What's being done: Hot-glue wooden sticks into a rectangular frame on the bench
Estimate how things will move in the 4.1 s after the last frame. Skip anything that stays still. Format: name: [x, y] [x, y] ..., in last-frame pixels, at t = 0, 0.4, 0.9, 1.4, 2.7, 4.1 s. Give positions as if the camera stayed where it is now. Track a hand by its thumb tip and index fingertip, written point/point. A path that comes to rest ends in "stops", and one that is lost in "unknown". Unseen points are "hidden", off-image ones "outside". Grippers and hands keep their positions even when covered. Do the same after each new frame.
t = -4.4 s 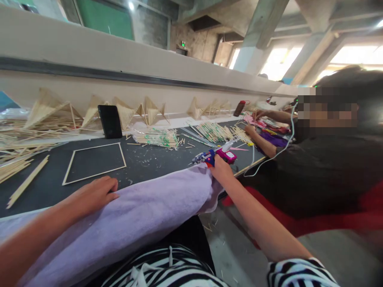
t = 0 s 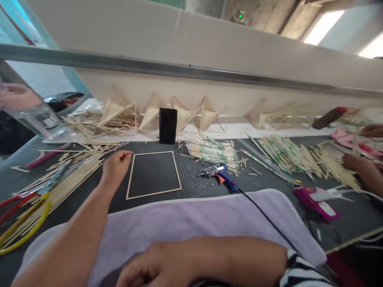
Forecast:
left hand: [130, 156]/[133, 154] [132, 163]/[130, 164] [125, 195]/[121, 193] [127, 197]/[124, 197] [135, 159]/[136, 153] [164, 157]/[168, 152]

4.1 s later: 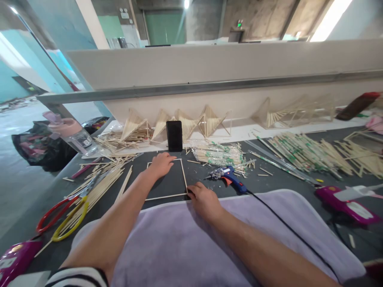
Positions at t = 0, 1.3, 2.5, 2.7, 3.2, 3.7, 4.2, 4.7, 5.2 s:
left hand: [171, 164]/[175, 159] [159, 164]/[161, 161] [143, 169]/[146, 166] [143, 170]/[146, 167] [146, 171]/[148, 164] [143, 164]/[145, 160] [119, 189]/[119, 191] [125, 187]/[125, 189] [124, 173]/[123, 175]
right hand: [190, 194]/[187, 191] [190, 191]/[186, 190] [191, 194]/[188, 196] [190, 194]/[187, 196] [190, 193]/[188, 195] [189, 195]/[188, 197] [188, 201]/[193, 208] [190, 200]/[193, 206] [189, 200]/[191, 205]

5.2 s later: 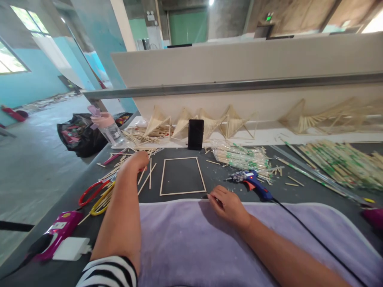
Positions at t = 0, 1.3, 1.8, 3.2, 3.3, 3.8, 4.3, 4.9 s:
single wooden stick: [143, 173] [181, 160] [180, 157] [194, 164] [196, 166] [196, 164] [195, 160] [189, 158]
left hand: [149, 164]/[148, 165] [187, 156]/[186, 156] [185, 151]/[181, 153] [199, 164]/[196, 165] [201, 169]/[198, 171] [201, 163]/[197, 168] [200, 158]/[198, 161] [193, 158]/[193, 160]
right hand: [210, 197]/[211, 203] [210, 202]/[211, 207] [212, 202]/[211, 205] [196, 186]/[197, 188] [195, 187]/[196, 187] [192, 188]/[194, 193] [188, 198]/[193, 200] [188, 200]/[192, 203]

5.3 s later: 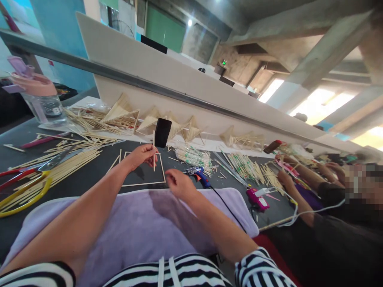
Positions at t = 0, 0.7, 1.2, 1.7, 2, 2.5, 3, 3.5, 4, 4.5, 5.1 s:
blue hot glue gun: [198, 174] [203, 168] [203, 119] [192, 158] [192, 165] [189, 170] [190, 170] [190, 170] [192, 169] [191, 170] [189, 171]
single wooden stick: [154, 151] [151, 152] [152, 152] [157, 155] [168, 161] [156, 143] [133, 153] [115, 159] [148, 178] [146, 178] [155, 160]
left hand: [158, 151]/[156, 154] [156, 151]/[154, 155] [156, 152]/[155, 155] [161, 156]/[159, 158] [170, 164]/[169, 166] [162, 147]/[160, 148] [133, 158]/[131, 158] [116, 165]/[116, 165] [146, 183]/[145, 183] [144, 181]/[141, 184] [155, 164]/[154, 168]
right hand: [171, 178]/[167, 174] [206, 177]/[204, 173] [194, 139]/[195, 131] [190, 161]/[189, 162] [189, 169]/[188, 168] [185, 174]/[183, 174] stops

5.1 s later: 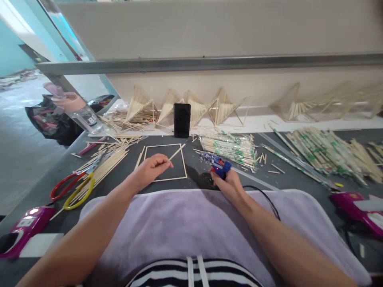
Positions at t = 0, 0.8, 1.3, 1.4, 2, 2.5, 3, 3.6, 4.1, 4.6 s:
blue hot glue gun: [218, 166] [219, 165] [219, 167] [217, 167] [209, 173] [206, 181] stops
single wooden stick: [171, 158] [169, 174] [169, 156] [171, 154] [171, 158] stops
left hand: [169, 163]/[171, 168] [167, 178]/[165, 182] [172, 163]/[172, 165] [175, 160]/[176, 164] [176, 164]/[178, 167] stops
right hand: [212, 172]/[211, 171] [213, 172]/[212, 171] [212, 174]/[214, 168] [211, 175]/[213, 168] [205, 181]/[206, 179] [206, 188]/[205, 177] stops

